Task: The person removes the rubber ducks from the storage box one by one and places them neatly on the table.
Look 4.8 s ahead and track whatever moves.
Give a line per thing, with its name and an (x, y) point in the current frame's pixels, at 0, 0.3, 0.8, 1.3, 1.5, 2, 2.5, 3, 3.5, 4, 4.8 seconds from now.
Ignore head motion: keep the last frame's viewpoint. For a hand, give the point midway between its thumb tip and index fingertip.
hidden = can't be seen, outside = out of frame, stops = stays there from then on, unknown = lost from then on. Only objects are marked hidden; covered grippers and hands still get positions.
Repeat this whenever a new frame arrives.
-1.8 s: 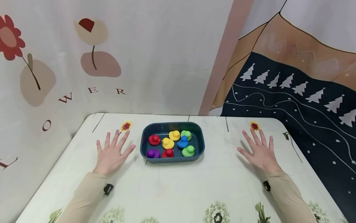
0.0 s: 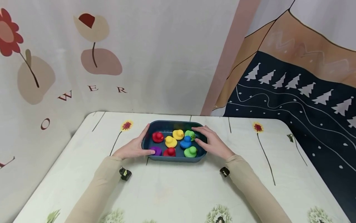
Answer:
blue rubber duck: (186, 142) (186, 142) (186, 142) (184, 143) (184, 143) (188, 140) (198, 138) (207, 138) (217, 135) (219, 140) (222, 136)
right hand: (189, 134) (182, 135) (181, 138) (180, 140) (180, 141) (183, 139) (194, 137) (203, 136) (213, 134) (215, 137) (218, 134)

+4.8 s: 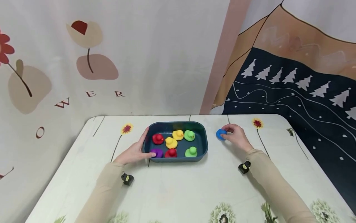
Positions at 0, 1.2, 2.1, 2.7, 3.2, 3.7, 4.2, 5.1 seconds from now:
green rubber duck: (191, 152) (191, 152) (191, 152) (191, 152) (191, 152) (190, 152) (190, 151) (198, 142)
right hand: (218, 133) (215, 130) (190, 144) (186, 150) (186, 151) (186, 150) (185, 150) (192, 141)

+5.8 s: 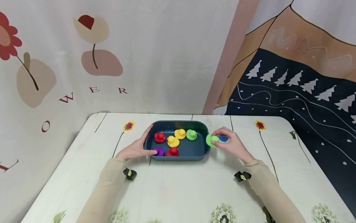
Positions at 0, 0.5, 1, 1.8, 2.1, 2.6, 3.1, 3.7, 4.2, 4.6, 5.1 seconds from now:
green rubber duck: (212, 141) (220, 140) (233, 135) (237, 136) stops
right hand: (208, 139) (216, 138) (229, 132) (233, 132) (233, 132) (232, 133) (232, 134) (235, 130) (219, 133) (209, 136) (199, 136)

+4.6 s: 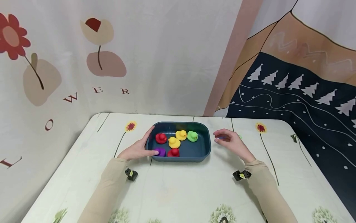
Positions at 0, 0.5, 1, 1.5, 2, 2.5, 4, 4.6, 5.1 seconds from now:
right hand: (210, 137) (200, 138) (191, 142) (181, 148) (172, 152) (167, 150) (169, 153) (167, 150) (170, 149)

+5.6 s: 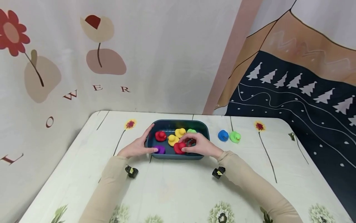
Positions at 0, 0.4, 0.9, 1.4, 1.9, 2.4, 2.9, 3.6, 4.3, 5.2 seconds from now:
red rubber duck: (180, 147) (189, 146) (201, 145) (214, 145) (226, 146) (234, 147) (245, 145) (248, 139) stops
right hand: (175, 147) (185, 145) (197, 144) (210, 143) (222, 144) (231, 145) (243, 142) (246, 136) (244, 137) (241, 131)

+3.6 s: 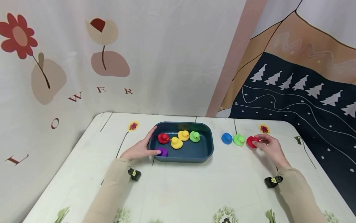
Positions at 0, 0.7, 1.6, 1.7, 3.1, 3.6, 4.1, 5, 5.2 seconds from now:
right hand: (250, 139) (248, 139) (245, 134) (242, 134) (194, 141) (182, 143) (170, 146) (166, 145) (166, 148)

